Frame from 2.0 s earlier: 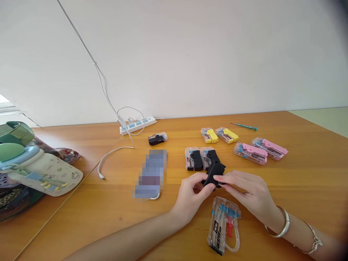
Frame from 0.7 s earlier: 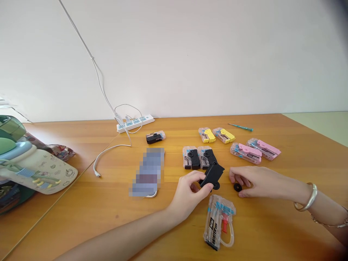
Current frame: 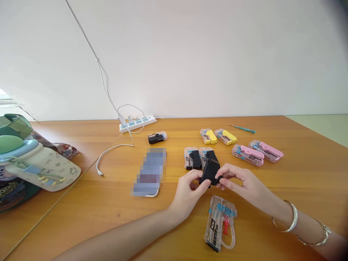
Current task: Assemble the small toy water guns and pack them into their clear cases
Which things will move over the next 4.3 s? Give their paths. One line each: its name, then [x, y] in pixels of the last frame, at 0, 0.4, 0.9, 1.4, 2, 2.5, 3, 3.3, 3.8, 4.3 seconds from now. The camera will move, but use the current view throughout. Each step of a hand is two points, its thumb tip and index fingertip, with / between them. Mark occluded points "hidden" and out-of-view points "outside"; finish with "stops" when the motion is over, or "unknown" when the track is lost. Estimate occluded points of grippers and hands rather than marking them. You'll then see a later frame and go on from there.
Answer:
black plastic water gun grip: [210, 173] [211, 173] [212, 173] [211, 174] [211, 174] [229, 161] [228, 157] [227, 158] [219, 176] [219, 184]
clear water gun body with red trigger: [219, 221] [219, 221] [219, 221] [219, 221] [219, 221] [218, 224] [216, 212] [208, 192] [201, 189] [200, 189]
left hand: [209, 180]/[211, 183] [210, 180]/[213, 185] [212, 184]/[214, 189] [210, 184]/[209, 189] [208, 185]/[207, 188] [227, 211]/[229, 192] [229, 213]/[227, 193] [217, 188]/[206, 174] [202, 171]/[198, 171] [203, 172]/[198, 171]
right hand: [220, 179]/[217, 180] [218, 182]/[216, 181] [218, 180]/[222, 182] [214, 181]/[215, 190] [215, 181]/[217, 188] [230, 158]/[225, 159] [231, 158]/[231, 162] [229, 160]/[225, 160] [219, 179]/[212, 178] [215, 191]/[213, 195]

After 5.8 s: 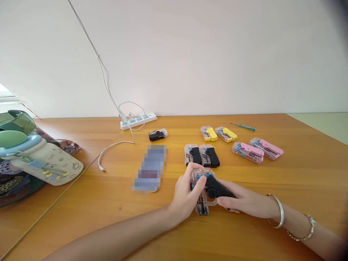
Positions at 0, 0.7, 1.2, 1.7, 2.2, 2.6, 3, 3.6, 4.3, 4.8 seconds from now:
black plastic water gun grip: [219, 189] [215, 183] [219, 177] [220, 173] [221, 171] [230, 161] [234, 152] stops
clear water gun body with red trigger: [201, 191] [199, 187] [206, 182] [211, 178] [211, 173] [225, 166] [229, 154] stops
black plastic water gun grip: [213, 157] [213, 157] [213, 157] [213, 157] [213, 157] [213, 157] [213, 157] [212, 157] [224, 183] [225, 183]
clear water gun body with red trigger: [206, 155] [206, 155] [206, 155] [206, 155] [206, 155] [206, 155] [206, 155] [205, 156] [217, 187] [217, 185]
left hand: [204, 175]/[203, 174] [198, 169]/[199, 169] [203, 172]/[203, 166] [206, 174]/[204, 166] [207, 177]/[203, 164] [208, 182]/[210, 170] [208, 195]/[222, 206] [212, 197]/[225, 205] [211, 185]/[212, 183] [203, 179]/[205, 168]
right hand: [214, 200]/[206, 195] [211, 182]/[211, 185] [219, 171]/[218, 179] [218, 174]/[216, 170] [216, 181]/[214, 162] [225, 169]/[223, 152] [230, 156]/[231, 145] [220, 167]/[213, 155] [218, 206]/[210, 171] [216, 200]/[212, 170]

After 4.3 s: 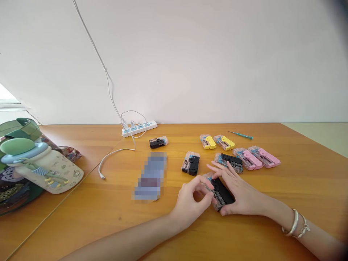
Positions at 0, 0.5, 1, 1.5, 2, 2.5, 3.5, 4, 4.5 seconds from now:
black plastic water gun grip: [223, 191] [224, 190] [221, 198] [222, 187] [219, 194] [220, 192] [224, 192] [223, 178] [222, 183]
clear water gun body with red trigger: [216, 194] [216, 192] [212, 196] [205, 202] [205, 207] [211, 209] [216, 212] [216, 230] [214, 228]
left hand: [211, 193]/[212, 191] [203, 187]/[205, 177] [210, 187]/[208, 172] [206, 181]/[210, 179] [208, 186]/[210, 186] [209, 186]/[210, 182] [214, 196]/[211, 181] [220, 206]/[223, 201] [209, 194]/[209, 186]
right hand: [218, 215]/[210, 179] [216, 209]/[211, 178] [214, 211]/[207, 184] [228, 192]/[210, 175] [225, 196]/[209, 183] [226, 190]/[208, 177] [224, 185]/[218, 182] [228, 177]/[220, 173] [224, 180]/[223, 176]

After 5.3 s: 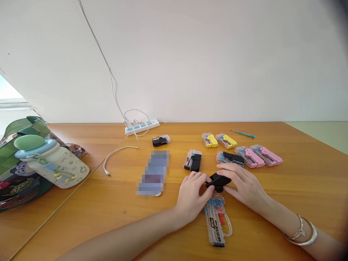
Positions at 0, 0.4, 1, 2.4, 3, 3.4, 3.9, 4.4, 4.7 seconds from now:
black plastic water gun grip: [219, 181] [220, 178] [216, 177] [213, 181] [213, 177] [214, 185] [211, 189] stops
left hand: [212, 187]/[213, 189] [210, 185]/[211, 189] [215, 187]/[219, 189] [210, 186]/[213, 196] [209, 185]/[215, 189] [202, 182]/[215, 188] [209, 186]/[216, 191] [208, 189]/[214, 196] [208, 188]/[214, 196]
right hand: [224, 179]/[219, 177] [227, 175]/[227, 173] [225, 178]/[214, 166] [221, 184]/[220, 189] [227, 177]/[221, 178] [224, 181]/[213, 179] [221, 186]/[216, 185] [222, 189]/[219, 192] [220, 188]/[219, 192]

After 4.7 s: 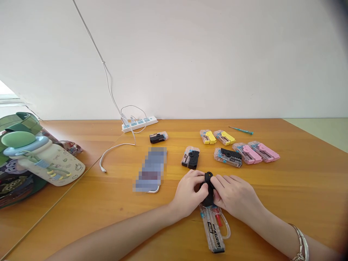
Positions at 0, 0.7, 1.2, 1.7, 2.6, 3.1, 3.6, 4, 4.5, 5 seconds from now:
black plastic water gun grip: [208, 188] [208, 185] [206, 183] [207, 184] [206, 179] [212, 182] [211, 181] [212, 184] [210, 181] [222, 177]
left hand: [204, 185]/[211, 192] [206, 181]/[215, 186] [206, 180]/[213, 181] [209, 180]/[213, 186] [206, 177]/[210, 180] [213, 187]/[217, 185] [212, 186]/[216, 184] [215, 188]/[218, 187] [213, 186]/[216, 185] [209, 184]/[217, 176]
right hand: [217, 184]/[216, 188] [221, 174]/[214, 173] [217, 180]/[213, 179] [212, 180]/[216, 185] [214, 176]/[212, 171] [216, 171]/[216, 178] [215, 174]/[217, 177] [214, 176]/[218, 181] [213, 180]/[207, 175] [222, 162]/[220, 166]

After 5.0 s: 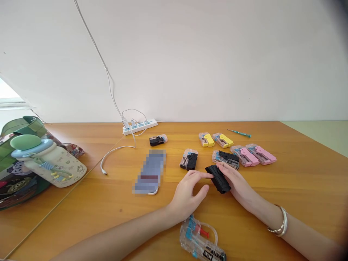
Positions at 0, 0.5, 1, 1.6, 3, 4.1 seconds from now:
black plastic water gun grip: [219, 179] [223, 178] [222, 177] [222, 173] [220, 174] [212, 194]
clear water gun body with red trigger: [200, 241] [205, 245] [199, 224] [214, 230] [195, 190] [193, 186]
left hand: [206, 186]/[214, 178] [216, 259]/[222, 238] [202, 235]/[203, 198] [215, 249]/[209, 208] [199, 172]/[200, 171] [197, 173]/[197, 171]
right hand: [219, 165]/[217, 169] [217, 168]/[216, 166] [214, 172]/[212, 165] [217, 168]/[214, 162] [220, 163]/[209, 161] [204, 188]/[196, 178]

